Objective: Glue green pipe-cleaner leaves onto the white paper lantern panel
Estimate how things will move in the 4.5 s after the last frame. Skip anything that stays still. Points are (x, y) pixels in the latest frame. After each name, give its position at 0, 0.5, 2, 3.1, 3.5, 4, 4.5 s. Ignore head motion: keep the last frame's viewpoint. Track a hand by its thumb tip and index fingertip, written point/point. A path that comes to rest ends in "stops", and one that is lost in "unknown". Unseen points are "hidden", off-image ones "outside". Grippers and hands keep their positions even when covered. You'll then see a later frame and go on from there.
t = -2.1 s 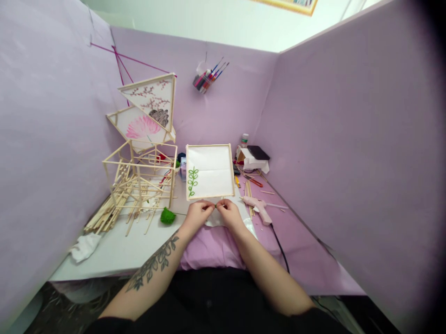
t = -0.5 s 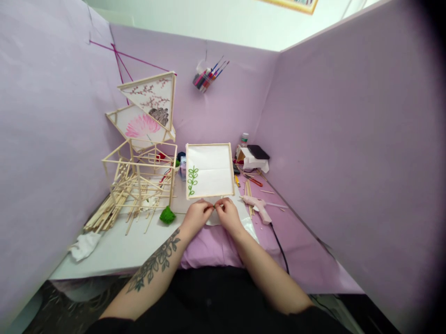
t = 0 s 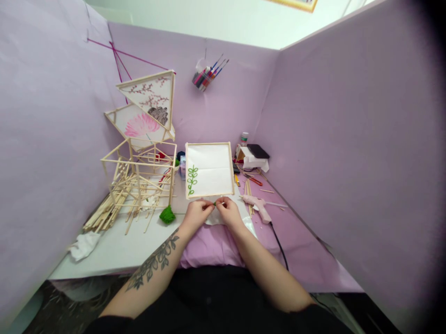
small green yarn leaf: (215, 204) (214, 204) (213, 204) (207, 219) (185, 216) (187, 219) (170, 212)
red thread snips: (254, 180) (254, 180) (254, 180) (254, 180) (254, 180) (262, 179) (274, 178)
left hand: (213, 206)/(214, 206) (212, 207)/(215, 206) (213, 206)/(215, 205) (204, 222)/(207, 221) (185, 217)/(185, 217) (186, 220)/(187, 219) (171, 216)/(171, 216)
right hand: (218, 202)/(215, 204) (218, 204)/(215, 205) (217, 203)/(215, 204) (258, 208)/(265, 205) (263, 196)/(263, 196) unknown

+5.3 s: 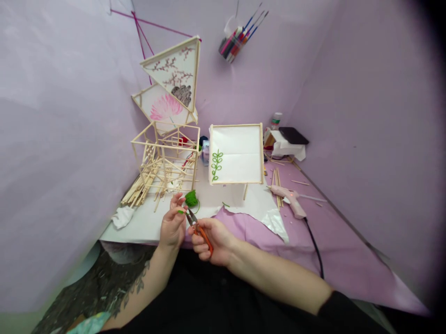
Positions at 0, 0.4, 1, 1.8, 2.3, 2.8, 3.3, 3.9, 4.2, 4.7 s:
small green yarn leaf: (181, 212) (189, 207) (233, 214) stops
red thread snips: (199, 231) (229, 203) (242, 201) stops
left hand: (185, 212)/(182, 214) (190, 209)/(189, 209) (230, 216)/(233, 216) (230, 216)/(232, 215) (231, 215)/(233, 217) (230, 216)/(232, 220) (230, 215)/(230, 216) (234, 219)/(234, 219) stops
right hand: (196, 226)/(192, 232) (230, 208)/(227, 204) (237, 215)/(235, 217) (237, 217)/(238, 221) (236, 216)/(238, 221) (236, 217)/(237, 221) (238, 217)/(239, 222) stops

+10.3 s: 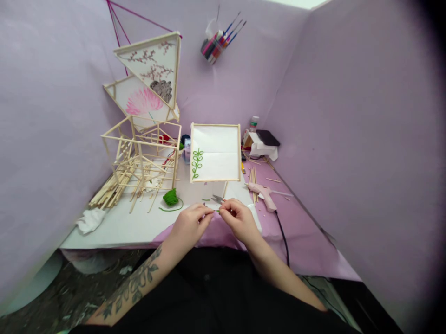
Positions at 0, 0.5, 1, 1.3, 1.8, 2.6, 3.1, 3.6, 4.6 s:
small green yarn leaf: (217, 211) (215, 214) (216, 210) (216, 211) (215, 212) (213, 212) (215, 211) (214, 209) (187, 204)
left hand: (212, 214)/(216, 213) (212, 214)/(214, 218) (213, 213)/(215, 212) (212, 214)/(216, 214) (212, 215)/(216, 219) (213, 214)/(212, 218) (215, 213)/(213, 216) (213, 211)/(212, 214) (185, 205)/(185, 209)
right hand: (221, 210)/(221, 214) (218, 212)/(218, 216) (219, 210)/(219, 215) (218, 211)/(218, 215) (219, 211)/(218, 216) (216, 212)/(217, 214) (216, 210)/(219, 214) (217, 210)/(216, 211) (263, 195)/(271, 192)

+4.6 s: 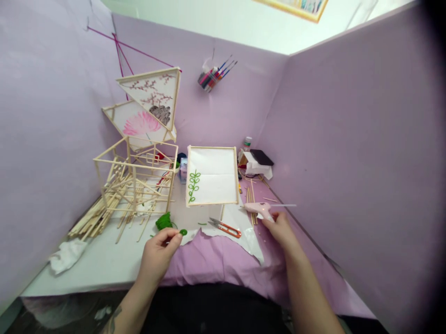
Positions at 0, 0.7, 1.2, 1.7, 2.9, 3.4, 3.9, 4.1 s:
small green yarn leaf: (183, 232) (182, 205) (176, 205) (178, 206) hidden hidden (180, 189) (195, 167)
pink hot glue gun: (260, 211) (248, 169) (223, 165) (227, 163) (218, 166) (215, 182) (261, 176) (266, 186)
left hand: (181, 234)/(181, 238) (178, 204)/(181, 206) (171, 204)/(175, 203) (173, 205)/(177, 205) unknown
right hand: (263, 218)/(270, 214) (242, 183)/(240, 178) (220, 175)/(216, 166) (221, 174)/(217, 172) (213, 174)/(209, 170) (219, 183)/(216, 184) (252, 182)/(256, 191) (258, 191)/(257, 203)

